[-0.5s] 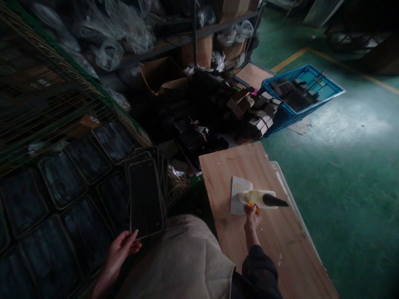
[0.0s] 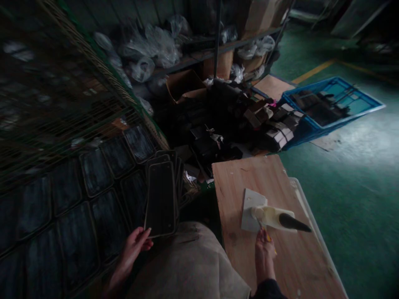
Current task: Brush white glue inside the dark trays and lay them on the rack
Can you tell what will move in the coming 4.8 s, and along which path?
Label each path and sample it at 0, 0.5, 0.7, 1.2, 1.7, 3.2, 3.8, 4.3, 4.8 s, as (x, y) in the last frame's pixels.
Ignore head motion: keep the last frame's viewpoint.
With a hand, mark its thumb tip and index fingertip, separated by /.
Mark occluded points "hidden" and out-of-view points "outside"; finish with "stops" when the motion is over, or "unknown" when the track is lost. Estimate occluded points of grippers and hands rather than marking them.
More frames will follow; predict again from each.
yellow-handled glue brush: (265, 234) (208, 182) (174, 180) (159, 177) (154, 235) (136, 209) (145, 211) (156, 226) (152, 173)
left hand: (155, 229)/(147, 232) (147, 225)/(145, 231) (145, 224)/(146, 230) (141, 224)/(146, 228) (141, 225)/(145, 229) (139, 227)/(143, 228) (141, 226)/(145, 229) stops
right hand: (279, 233)/(270, 231) (215, 187)/(215, 181) (174, 183)/(176, 178) (159, 182)/(158, 179) (155, 236)/(152, 235) (137, 212)/(139, 209) (147, 215)/(149, 214) (155, 222)/(159, 223) (153, 180)/(151, 178)

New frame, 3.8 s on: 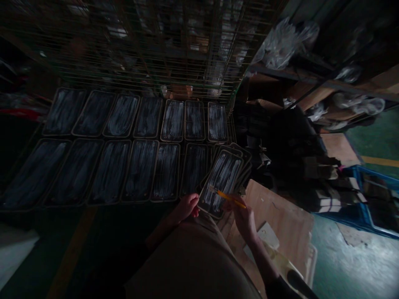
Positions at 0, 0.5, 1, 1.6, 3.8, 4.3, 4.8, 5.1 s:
yellow-handled glue brush: (226, 196) (227, 213) (241, 167) (246, 165) hidden hidden (244, 185) (253, 181)
dark rectangular tray: (221, 181) (222, 182) (221, 184) (221, 183) (175, 117) (173, 118) stops
left hand: (202, 199)/(201, 202) (201, 199)/(200, 204) (203, 198)/(201, 200) (203, 199)/(202, 199) (167, 128)/(164, 126) (166, 130)/(164, 130) unknown
right hand: (232, 203)/(225, 200) (233, 212)/(226, 211) (241, 174)/(235, 169) (244, 170)/(239, 165) unknown

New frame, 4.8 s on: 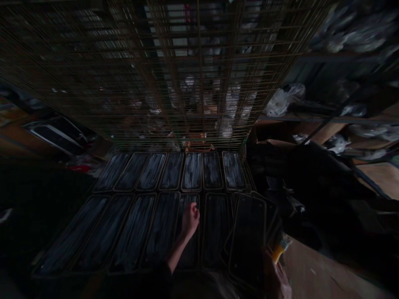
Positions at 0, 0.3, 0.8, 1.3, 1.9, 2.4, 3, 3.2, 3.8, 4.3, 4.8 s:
yellow-handled glue brush: (278, 251) (288, 248) (272, 220) (269, 224) (270, 295) (266, 225) (256, 275) (257, 268) (253, 248) (259, 205) (261, 223)
right hand: (271, 270)/(263, 249) (290, 277)/(277, 254) (275, 231)/(267, 220) (273, 236)/(264, 225) outside/(263, 295) (271, 229)/(263, 226) (260, 282)/(250, 273) (262, 269)/(253, 269) (257, 242)/(254, 246) (262, 206)/(259, 204) (267, 226)/(261, 223)

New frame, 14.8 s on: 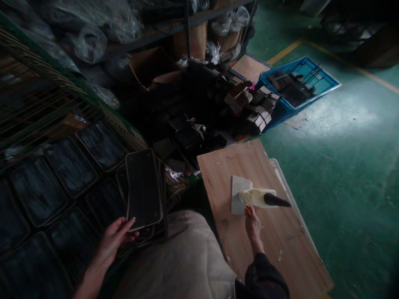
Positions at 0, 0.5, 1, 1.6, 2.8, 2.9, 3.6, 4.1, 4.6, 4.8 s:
yellow-handled glue brush: (250, 211) (251, 206) (244, 205) (135, 168) (129, 181) (125, 169) (108, 176) (125, 238) (129, 166) (124, 166)
dark rectangular tray: (143, 189) (145, 188) (142, 190) (135, 196) (134, 196) (134, 195) (134, 195) (133, 194) (138, 194) (138, 194)
left hand: (139, 220)/(131, 222) (142, 218)/(133, 220) (135, 216)/(132, 221) (128, 222)/(128, 227) (128, 227)/(129, 222) (128, 227)/(130, 221) (126, 228)/(131, 218) (124, 231)/(130, 219) (129, 229)/(133, 216) (129, 230)/(133, 217)
right hand: (246, 211)/(246, 208) (258, 206)/(253, 203) (249, 206)/(244, 198) (138, 175)/(134, 170) (130, 184)/(135, 179) (123, 172)/(128, 168) (108, 182)/(112, 177) (127, 242)/(127, 236) (128, 169)/(131, 165) (123, 172)/(124, 168)

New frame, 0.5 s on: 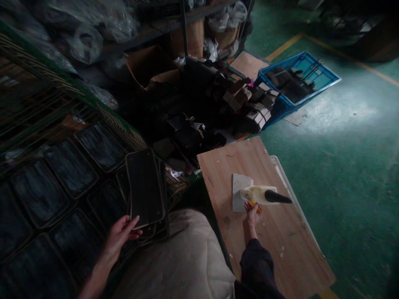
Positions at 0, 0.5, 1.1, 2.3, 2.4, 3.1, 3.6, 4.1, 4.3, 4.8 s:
yellow-handled glue brush: (252, 203) (245, 202) (134, 168) (129, 181) (124, 169) (107, 177) (126, 238) (128, 166) (123, 166) (138, 212)
dark rectangular tray: (145, 188) (142, 190) (135, 196) (134, 196) (134, 195) (134, 195) (134, 194) (139, 194) stops
left hand: (142, 217)/(134, 220) (135, 216)/(133, 221) (129, 222)/(129, 227) (129, 227)/(130, 222) (129, 227)/(131, 221) (128, 228)/(132, 217) (125, 231)/(132, 219) (130, 229)/(134, 216) stops
right hand: (258, 203)/(254, 200) (250, 203)/(244, 195) (137, 175)/(133, 170) (129, 184)/(134, 179) (122, 172)/(127, 168) (108, 183)/(111, 178) (128, 241)/(129, 236) (127, 169)/(130, 165) (122, 172)/(123, 168) (140, 212)/(140, 209)

